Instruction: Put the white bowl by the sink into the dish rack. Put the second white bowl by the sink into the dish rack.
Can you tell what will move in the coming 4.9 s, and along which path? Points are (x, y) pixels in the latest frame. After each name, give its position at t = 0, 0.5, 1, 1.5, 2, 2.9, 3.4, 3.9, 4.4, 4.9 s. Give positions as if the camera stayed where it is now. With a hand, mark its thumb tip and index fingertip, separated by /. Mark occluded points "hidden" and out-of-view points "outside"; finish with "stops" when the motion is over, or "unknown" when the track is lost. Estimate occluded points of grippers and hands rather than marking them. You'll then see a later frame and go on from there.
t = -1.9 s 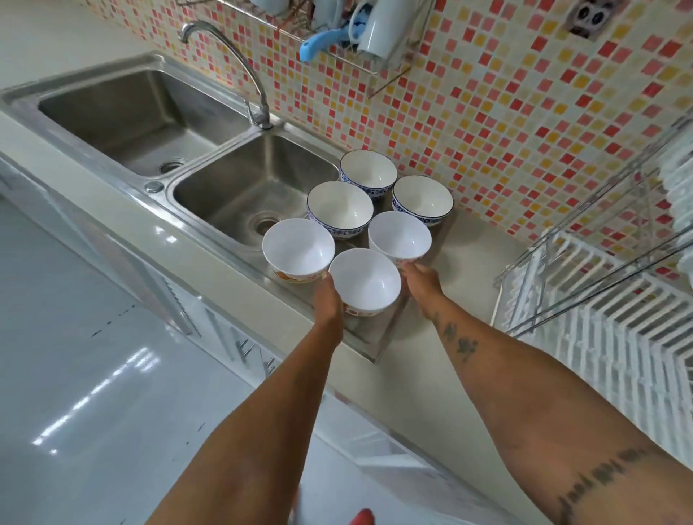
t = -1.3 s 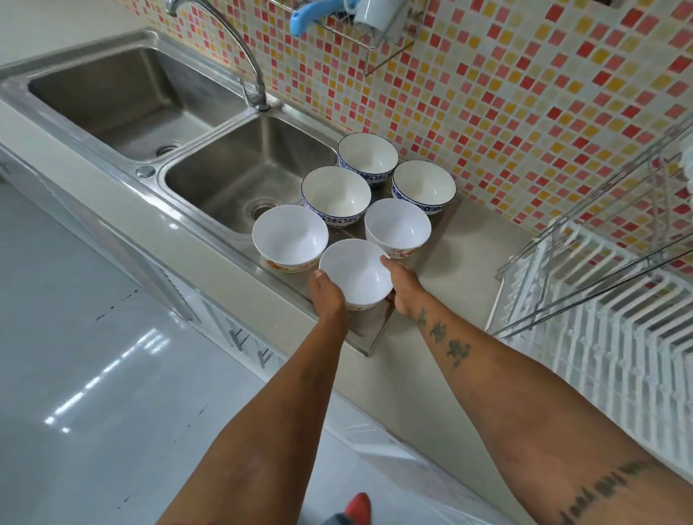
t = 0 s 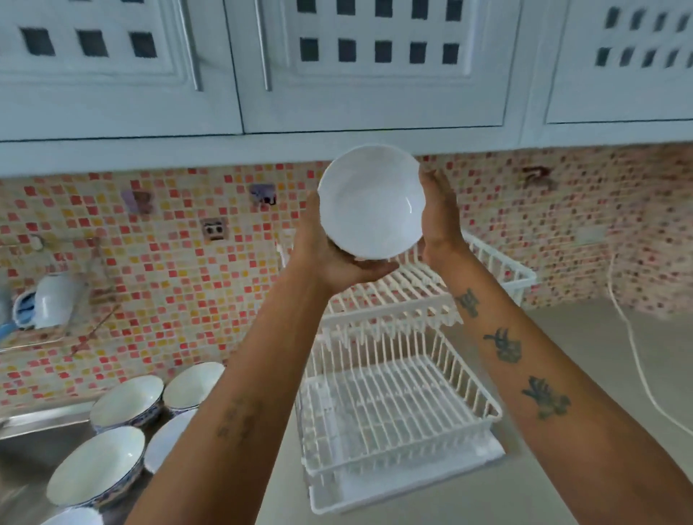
white bowl with orange print: (371, 201) (459, 248) (454, 270) (434, 279) stops
white bowl with faint print: (71, 517) (71, 517) (71, 517) (71, 517) outside outside outside (39, 423) (272, 226) (426, 214)
left hand: (342, 185)/(375, 198) (470, 270)/(442, 229) (454, 291)/(438, 251) (415, 218)/(390, 226) (57, 287)/(93, 296) outside outside outside (233, 198)/(272, 211) (437, 200)/(406, 202)
right hand: (418, 172)/(408, 180) (455, 215)/(453, 232) (458, 252)/(453, 249) (428, 189)/(419, 201) (99, 257)/(82, 271) (91, 510)/(95, 516) (81, 516)/(82, 514) (106, 372)/(89, 377) (322, 191)/(315, 205) (455, 175)/(439, 190)

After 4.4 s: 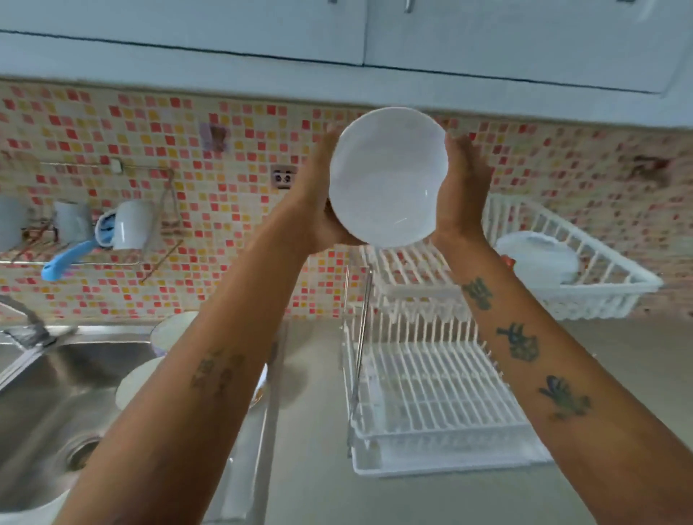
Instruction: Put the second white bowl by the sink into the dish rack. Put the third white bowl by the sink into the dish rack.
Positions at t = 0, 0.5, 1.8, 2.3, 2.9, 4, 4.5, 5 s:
white bowl with faint print: (389, 176) (556, 190) (555, 257) (547, 252) stops
white bowl with cartoon print: (260, 384) (260, 384) (260, 384) (260, 384) (260, 384) (237, 377) (207, 277) (372, 167)
left hand: (347, 138)/(378, 161) (577, 174)/(523, 173) (556, 282)/(539, 230) (479, 172)/(459, 166) (141, 297)/(154, 311) (200, 384)/(214, 388) (163, 285)/(180, 277) (330, 147)/(357, 143)
right hand: (446, 145)/(443, 158) (601, 148)/(573, 164) (559, 229)/(549, 232) (512, 172)/(500, 171) (219, 253)/(214, 264) (258, 343)/(258, 358) (248, 244)/(236, 248) (412, 129)/(415, 142)

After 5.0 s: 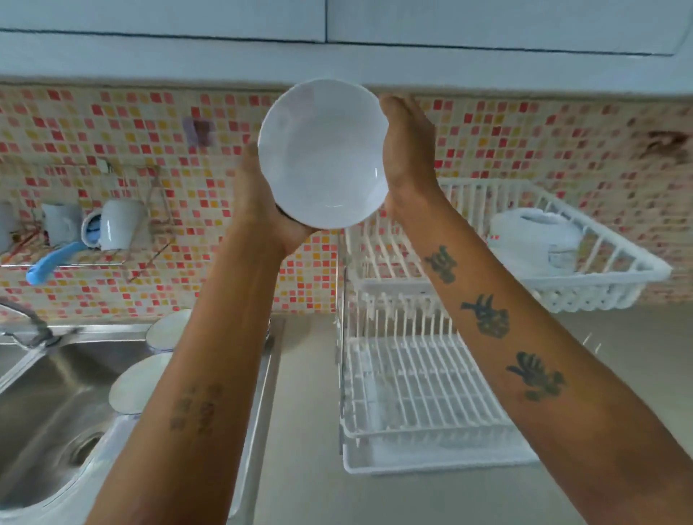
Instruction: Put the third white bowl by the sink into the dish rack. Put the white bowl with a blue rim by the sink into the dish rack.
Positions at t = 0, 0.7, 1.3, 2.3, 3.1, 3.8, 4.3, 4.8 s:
white bowl with cartoon print: (325, 154) (561, 183) (539, 237) stops
white bowl with blue rim: (137, 385) (137, 385) (137, 385) (137, 385) (137, 385) (160, 383) (158, 368) (214, 204)
left hand: (290, 134)/(324, 129) (610, 194)/(550, 160) (560, 266)/(536, 209) (341, 129)/(307, 108) (49, 346)/(80, 367) (100, 370)/(130, 375) (90, 362)/(129, 358) (167, 184)/(208, 182)
right hand: (379, 111)/(379, 124) (619, 147)/(599, 165) (567, 205)/(561, 199) (362, 126)/(356, 132) (166, 321)/(170, 332) (175, 351)/(176, 356) (178, 331)/(178, 337) (266, 155)/(256, 183)

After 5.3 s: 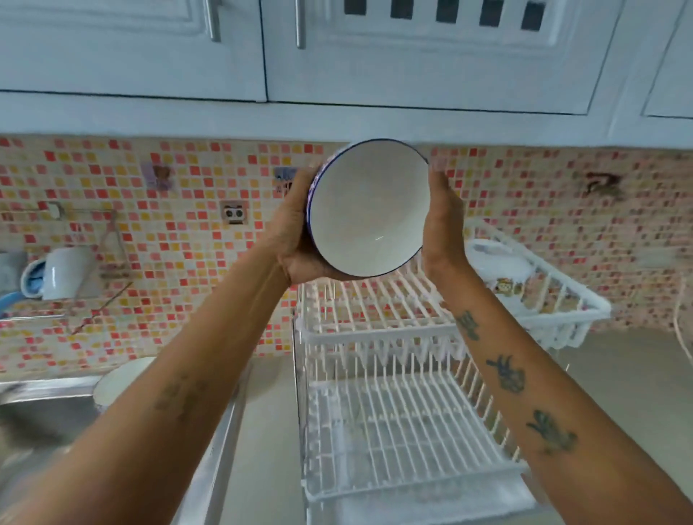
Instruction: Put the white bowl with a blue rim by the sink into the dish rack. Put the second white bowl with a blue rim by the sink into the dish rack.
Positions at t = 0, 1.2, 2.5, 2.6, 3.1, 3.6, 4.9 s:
white bowl with blue rim: (369, 208) (380, 299) hidden hidden hidden hidden (357, 317)
white bowl with blue rim: (205, 374) (205, 374) (205, 374) (205, 374) (202, 375) (207, 377) (279, 221)
left hand: (322, 170)/(365, 199) (392, 323)/(380, 262) (110, 352)/(116, 377) (119, 367)/(124, 392) (175, 374)/(181, 394) (186, 394)/(188, 389) (224, 188)/(284, 215)
right hand: (434, 164)/(404, 166) (388, 262)/(388, 260) (173, 319)/(188, 324) (192, 336)/(206, 344) (207, 366)/(228, 375) (217, 390)/(227, 375) (318, 221)/(305, 176)

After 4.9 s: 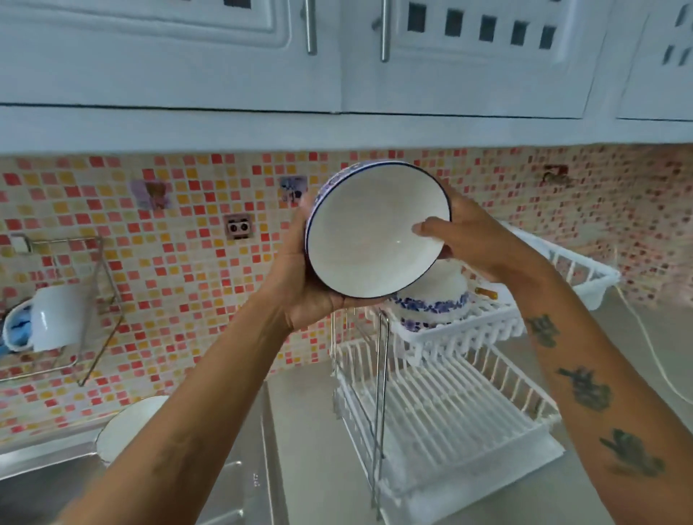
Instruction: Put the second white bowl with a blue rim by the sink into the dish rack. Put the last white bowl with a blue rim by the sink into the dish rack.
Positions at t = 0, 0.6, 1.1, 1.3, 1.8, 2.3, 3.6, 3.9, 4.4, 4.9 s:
white bowl with blue rim: (377, 228) (439, 236) (436, 269) (437, 273) (435, 285) (429, 287) stops
white bowl with blue rim: (130, 428) (130, 428) (130, 428) (130, 428) (130, 428) (130, 428) (130, 428) (137, 430) (145, 418) (172, 396)
left hand: (309, 201)/(370, 222) (464, 250)/(416, 205) (461, 285)/(413, 235) (461, 292)/(414, 242) (458, 302)/(411, 241) (353, 289)/(321, 260) (102, 436)/(101, 454) (113, 448)/(105, 433) (117, 446)/(112, 424) (130, 395)/(169, 376)
right hand: (409, 225)/(401, 183) (459, 206)/(431, 214) (433, 237)/(421, 233) (434, 245)/(422, 238) (429, 250)/(422, 251) (352, 229)/(355, 214) (138, 429)/(182, 400) (159, 433)/(178, 403) (181, 416)/(174, 392) (232, 369)/(212, 339)

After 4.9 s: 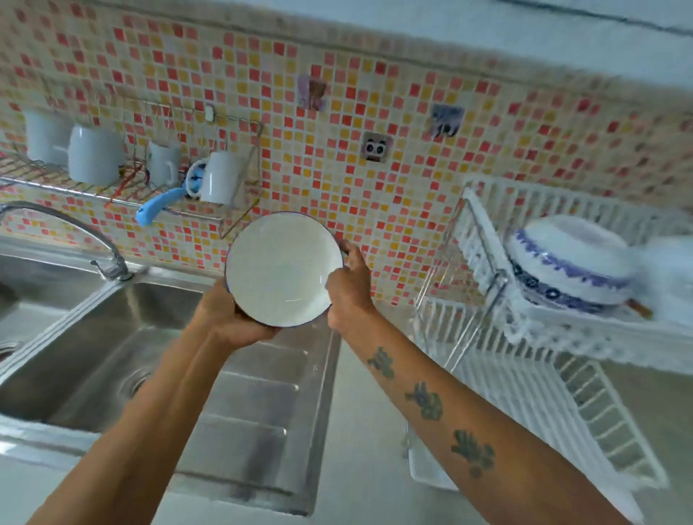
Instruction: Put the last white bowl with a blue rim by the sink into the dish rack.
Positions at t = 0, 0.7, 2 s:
white bowl with blue rim: (285, 268) outside (596, 250)
left hand: (257, 253)/(286, 252) outside/(672, 136) (631, 277)/(583, 212)
right hand: (335, 269)/(328, 236) outside (670, 214)/(598, 229)

